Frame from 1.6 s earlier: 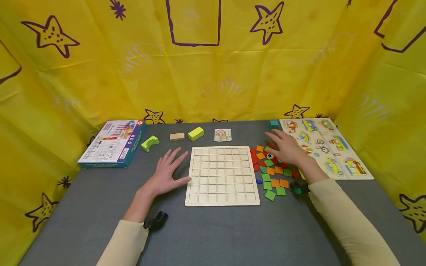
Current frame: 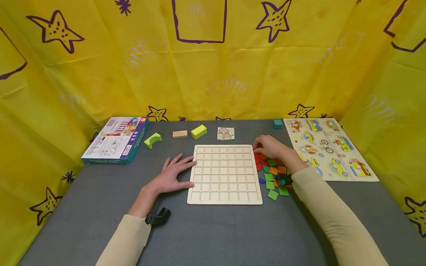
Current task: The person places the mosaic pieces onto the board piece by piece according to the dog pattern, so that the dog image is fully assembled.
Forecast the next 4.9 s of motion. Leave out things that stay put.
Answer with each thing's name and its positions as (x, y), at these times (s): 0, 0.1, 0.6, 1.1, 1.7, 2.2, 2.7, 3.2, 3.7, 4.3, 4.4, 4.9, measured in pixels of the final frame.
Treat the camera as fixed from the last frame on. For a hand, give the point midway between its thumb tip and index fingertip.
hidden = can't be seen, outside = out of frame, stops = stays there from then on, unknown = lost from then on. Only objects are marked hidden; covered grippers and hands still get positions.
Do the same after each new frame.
red quarter-circle mosaic tile: (256, 151) (256, 151) (257, 150) (252, 148) (224, 146) (209, 149) stops
right hand: (252, 150) (253, 151) (256, 151) (249, 145) (223, 144) (206, 147) (205, 150) (215, 146) (248, 142) (262, 147) stops

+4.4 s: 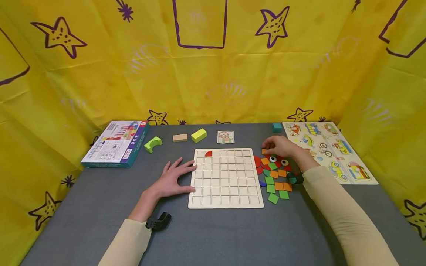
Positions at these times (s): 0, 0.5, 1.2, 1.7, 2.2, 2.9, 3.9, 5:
orange square mosaic tile: (265, 151) (264, 151) (243, 147) (223, 151) (215, 153) stops
right hand: (262, 151) (262, 150) (240, 145) (220, 149) (212, 151) (221, 147) (271, 145) (271, 144)

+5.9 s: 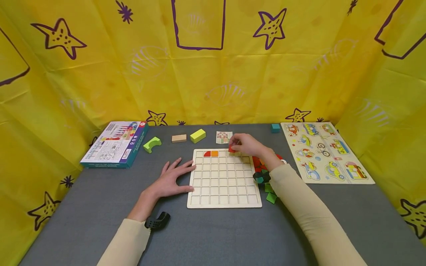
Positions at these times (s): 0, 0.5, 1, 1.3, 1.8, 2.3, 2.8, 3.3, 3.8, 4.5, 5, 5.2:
red quarter-circle mosaic tile: (231, 150) (222, 153) stops
red quarter-circle mosaic tile: (279, 157) (279, 157) (279, 157) (279, 157) (279, 157) (279, 157) (279, 157) (278, 157) (277, 156) (256, 151) (240, 153) (235, 155)
right hand: (229, 148) (218, 151) (217, 153) (220, 151) (241, 148) (263, 149) (271, 151) (273, 155) (275, 157) (254, 152) (237, 155) (233, 155)

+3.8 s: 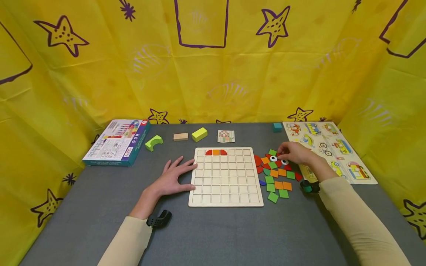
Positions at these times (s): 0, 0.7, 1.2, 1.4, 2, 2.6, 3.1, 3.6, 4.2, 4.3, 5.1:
red quarter-circle mosaic tile: (279, 155) (258, 151) (242, 153) (237, 154) (224, 154) (205, 156) (200, 158) stops
right hand: (277, 157) (256, 151) (239, 154) (235, 154) (220, 154) (203, 154) (197, 158) (196, 160) (210, 152) (215, 151) (251, 152)

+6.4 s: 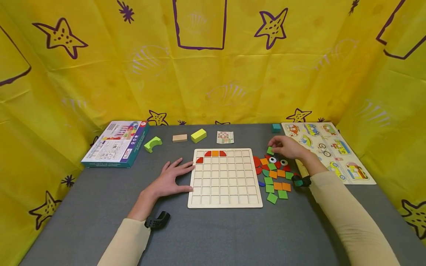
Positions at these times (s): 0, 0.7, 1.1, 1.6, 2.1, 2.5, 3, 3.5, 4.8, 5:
green square mosaic tile: (270, 151) (226, 154) (207, 161) (199, 166) stops
red quarter-circle mosaic tile: (256, 160) (256, 160) (256, 160) (256, 160) (256, 160) (256, 160) (256, 160) (256, 159) (243, 157) (235, 159)
right hand: (268, 149) (223, 152) (202, 159) (194, 165) (197, 164) (219, 155) (246, 155) (255, 160) (241, 158) (233, 159)

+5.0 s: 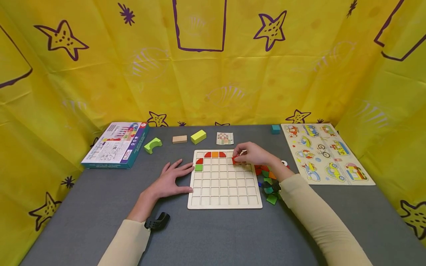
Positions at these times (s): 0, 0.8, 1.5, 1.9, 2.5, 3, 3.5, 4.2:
red quarter-circle mosaic tile: (235, 160) (203, 170) (198, 175) stops
right hand: (232, 159) (200, 170) (195, 175) (195, 176) (194, 175) (212, 168) (243, 161) (264, 160)

